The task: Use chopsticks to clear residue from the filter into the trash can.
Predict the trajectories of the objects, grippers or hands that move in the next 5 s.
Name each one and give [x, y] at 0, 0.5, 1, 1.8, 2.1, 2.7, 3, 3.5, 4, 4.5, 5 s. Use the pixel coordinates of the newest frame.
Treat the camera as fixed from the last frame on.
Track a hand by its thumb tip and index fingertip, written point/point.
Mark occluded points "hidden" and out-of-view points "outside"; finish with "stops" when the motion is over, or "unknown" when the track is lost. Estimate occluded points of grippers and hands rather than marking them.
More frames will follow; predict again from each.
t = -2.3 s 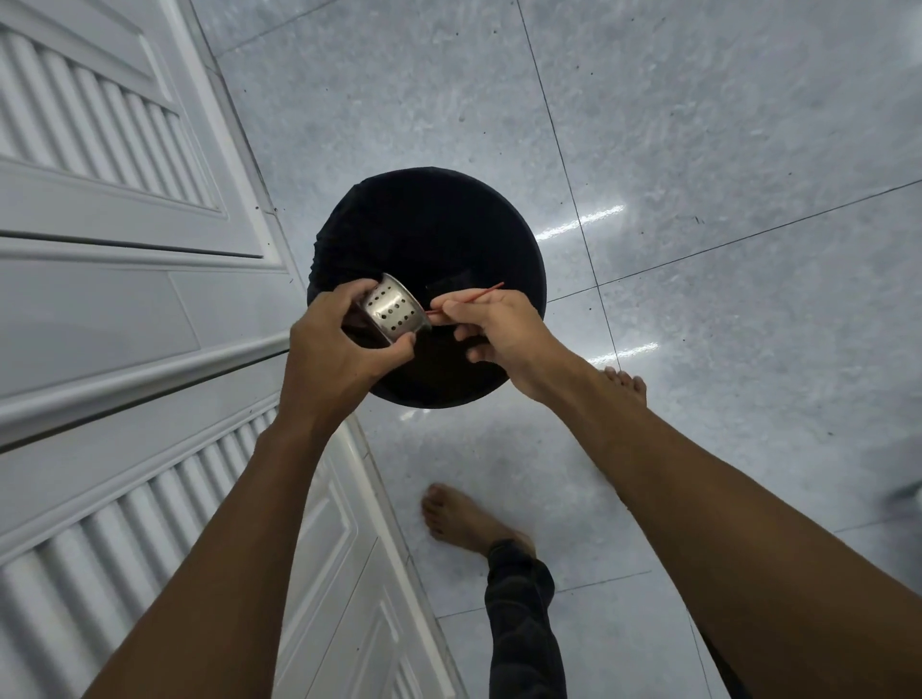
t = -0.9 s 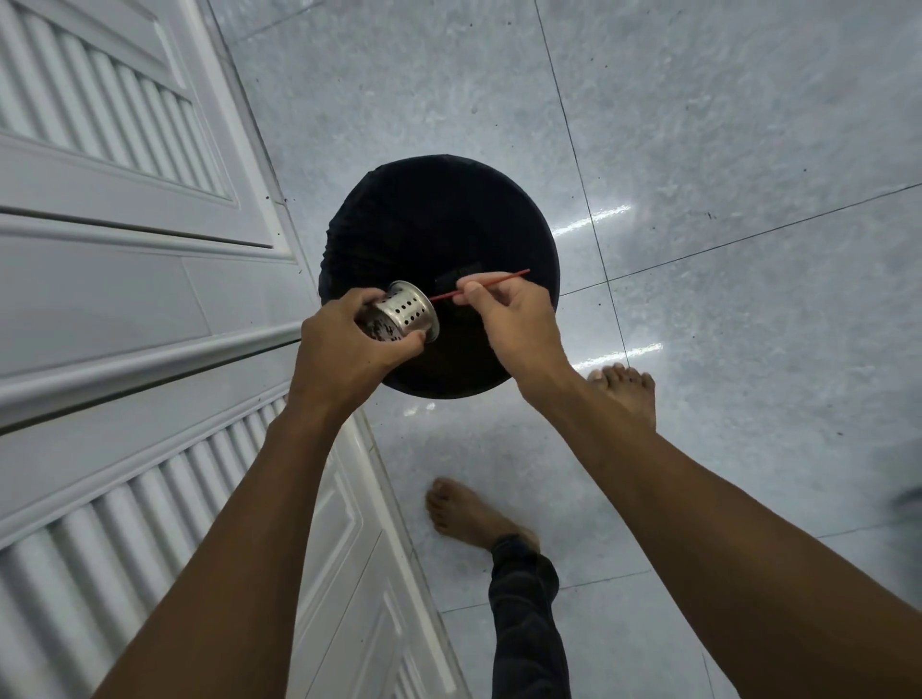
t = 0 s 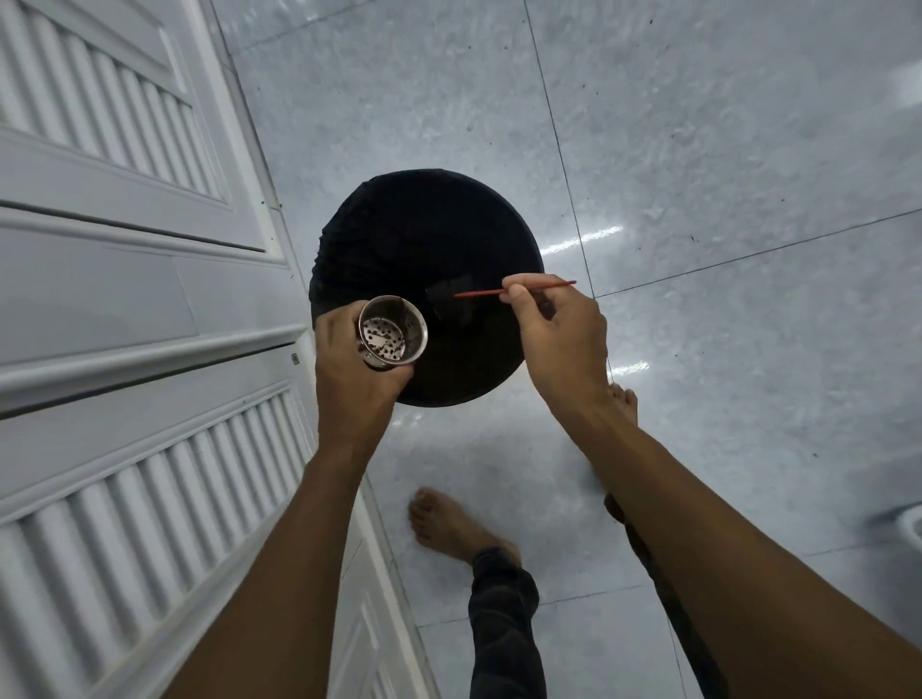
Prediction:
perforated steel sink filter cup: [390, 331] [406, 350] [400, 348] [407, 345] [323, 276] hidden hidden outside outside outside outside
red chopstick: [514, 290] [442, 330] [456, 314] [494, 298] [451, 214] hidden hidden hidden hidden hidden hidden
left hand: [411, 369]/[374, 310] [433, 374]/[390, 328] [428, 371]/[391, 333] [437, 369]/[379, 319] [379, 310]/[267, 240] unknown
right hand: [517, 285]/[507, 281] [452, 326]/[444, 318] [462, 311]/[453, 304] [505, 301]/[499, 288] [488, 220]/[470, 205] unknown

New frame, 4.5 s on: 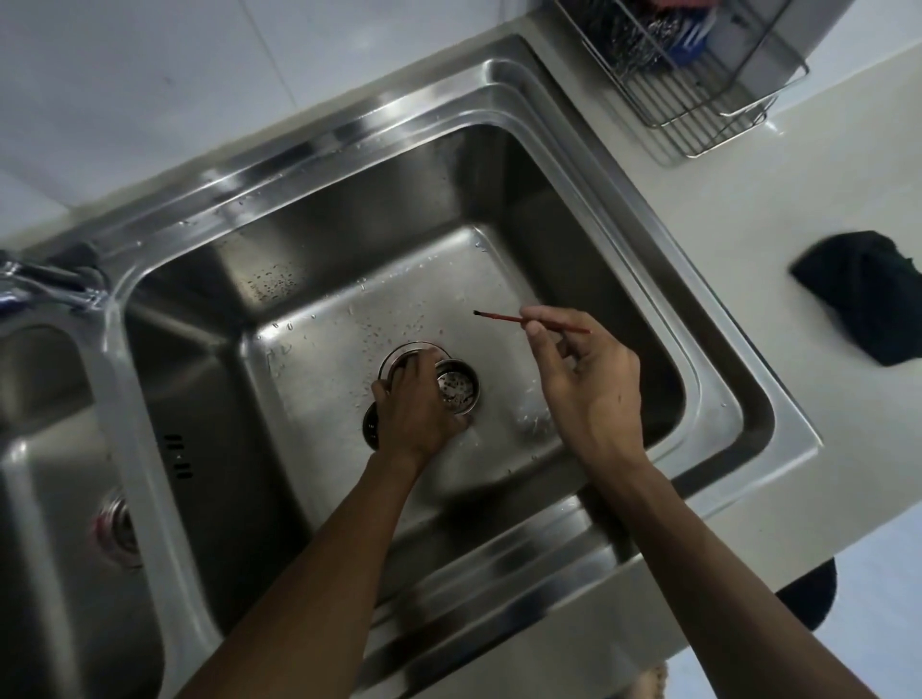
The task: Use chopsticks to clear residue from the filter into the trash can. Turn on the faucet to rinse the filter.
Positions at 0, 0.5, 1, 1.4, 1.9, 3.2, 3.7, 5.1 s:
red chopstick: [530, 321] [585, 264] [791, 63] [766, 36] [736, 83] [726, 82] stops
left hand: [474, 416]/[440, 360] [515, 345]/[446, 282] [727, 190]/[643, 116] [726, 172]/[642, 100] [708, 184]/[629, 113] [711, 245]/[605, 164] [501, 338]/[351, 261] outside
right hand: [533, 326]/[530, 310] [594, 273]/[591, 248] [821, 69]/[807, 35] [794, 39]/[781, 16] [734, 69]/[737, 48] [767, 143]/[796, 68] [590, 288]/[596, 169] outside

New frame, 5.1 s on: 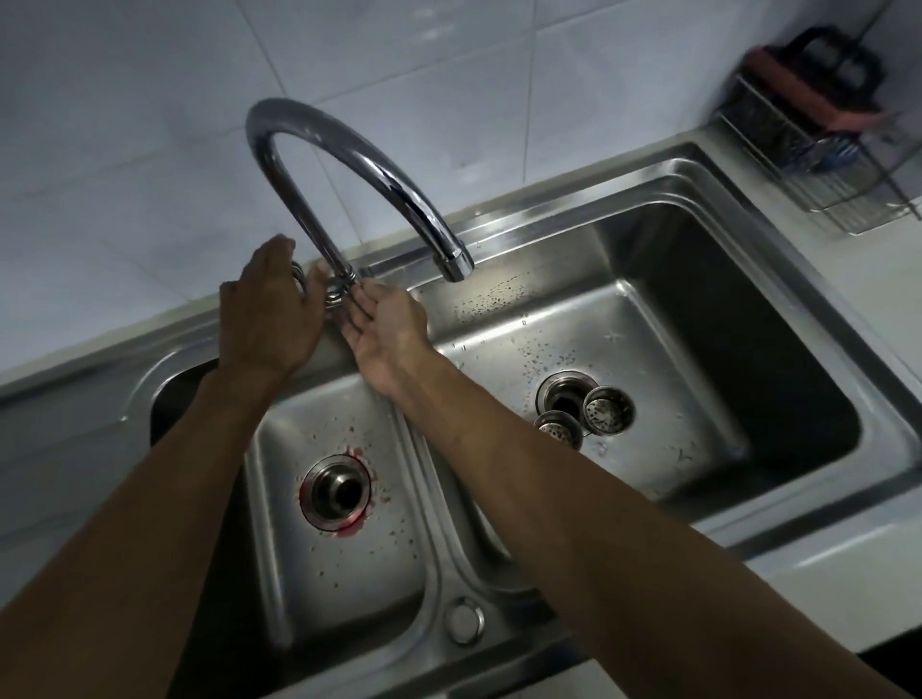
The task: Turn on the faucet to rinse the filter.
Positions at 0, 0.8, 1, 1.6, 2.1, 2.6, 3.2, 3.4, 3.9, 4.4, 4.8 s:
perforated steel sink filter cup: [558, 431] [558, 431] [558, 431] [552, 434] [541, 432] [543, 414] [535, 423] [531, 424] [549, 436] [532, 494] [545, 495]
chrome faucet lever: [300, 278] [321, 297] [324, 301] [296, 273] stops
left hand: [319, 267]/[285, 240] [313, 252]/[250, 201] [315, 252]/[249, 202] [453, 364]/[418, 335] [466, 379]/[433, 352] stops
right hand: [356, 293]/[341, 278] [369, 303]/[363, 287] [369, 306]/[363, 287] [550, 452]/[562, 412] [539, 455]/[542, 402] [548, 396]/[531, 414] [524, 445]/[540, 395] [522, 451]/[536, 390] [538, 418]/[545, 431] [518, 485]/[528, 490] [546, 504]/[532, 458]

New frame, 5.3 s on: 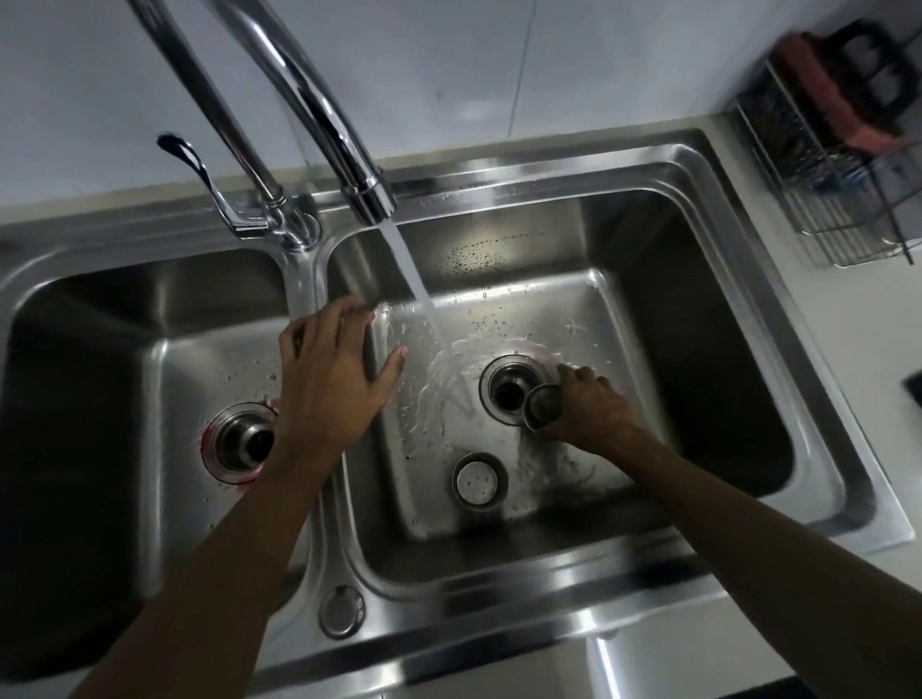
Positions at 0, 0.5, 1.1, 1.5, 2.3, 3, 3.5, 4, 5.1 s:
perforated steel sink filter cup: [545, 408] [549, 406] [472, 397] [470, 388] [481, 392] [471, 403] [487, 422] [540, 441] hidden
chrome faucet lever: [205, 182] [205, 182] [205, 182] [205, 182] [205, 182] [205, 182] [205, 182] [205, 182] [191, 167]
left hand: [400, 349]/[367, 308] [400, 348]/[366, 308] [401, 348]/[366, 308] [400, 347]/[364, 307] [398, 348]/[365, 309] [398, 349]/[364, 310] [399, 348]/[365, 309] [400, 347]/[365, 312] [209, 171]/[151, 117]
right hand: [536, 433]/[562, 370] [540, 430]/[558, 379] [460, 429]/[480, 364] [460, 419]/[481, 364] [481, 375]/[466, 397] [459, 437]/[474, 370] [471, 449]/[491, 392] [532, 462]/[550, 397] [259, 262]/[253, 243]

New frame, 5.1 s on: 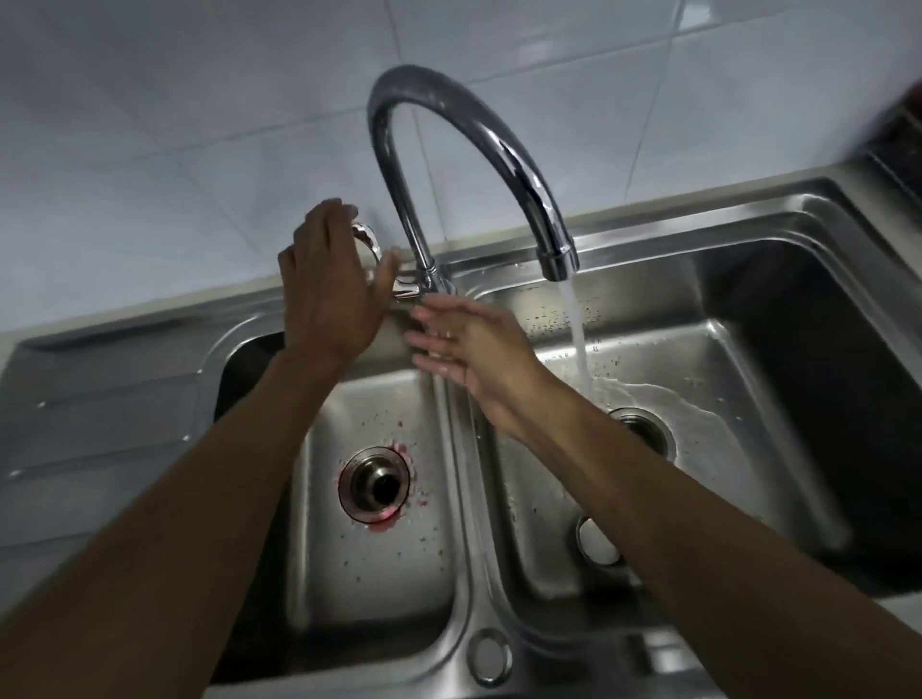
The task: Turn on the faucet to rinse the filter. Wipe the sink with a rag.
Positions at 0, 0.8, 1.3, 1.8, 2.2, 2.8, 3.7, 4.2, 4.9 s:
black rag: outside outside outside outside outside outside [720, 552] [738, 472] [510, 392]
chrome faucet lever: [372, 248] [387, 259] [398, 267] stops
left hand: [391, 250]/[352, 213] [399, 256]/[382, 223] [460, 372]/[422, 332] [668, 426]/[621, 387] outside outside [554, 474]/[503, 431] [545, 467]/[502, 430] [534, 465]/[499, 431]
right hand: [428, 319]/[420, 304] [418, 299]/[400, 273] [491, 357]/[475, 335] [714, 401]/[711, 352] outside outside [764, 567]/[742, 546] [747, 465]/[748, 438] [506, 422]/[504, 386]

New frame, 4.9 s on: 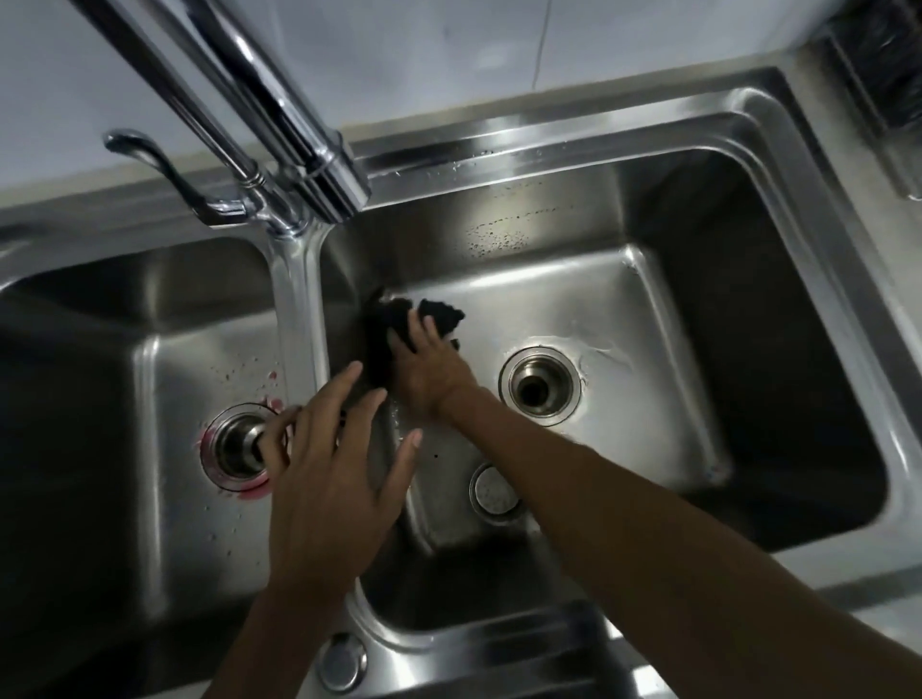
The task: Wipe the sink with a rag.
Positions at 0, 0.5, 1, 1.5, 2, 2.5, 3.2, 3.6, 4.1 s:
black rag: [418, 326] [408, 510] [433, 525] [581, 506] [633, 402] [405, 373] [551, 222] [343, 274] [406, 171]
left hand: [405, 438]/[368, 395] [400, 428]/[368, 394] [400, 432]/[365, 393] [398, 430]/[367, 392] [399, 430]/[366, 396] [405, 435]/[369, 396] [412, 441]/[376, 399] [401, 434]/[354, 388] [390, 434]/[348, 388]
right hand: [399, 370]/[398, 326] [421, 518]/[415, 504] [473, 552]/[463, 536] [624, 520]/[617, 516] [671, 419]/[645, 396] [437, 389]/[419, 373] [549, 232]/[566, 211] [335, 299]/[333, 246] [420, 217]/[408, 177]

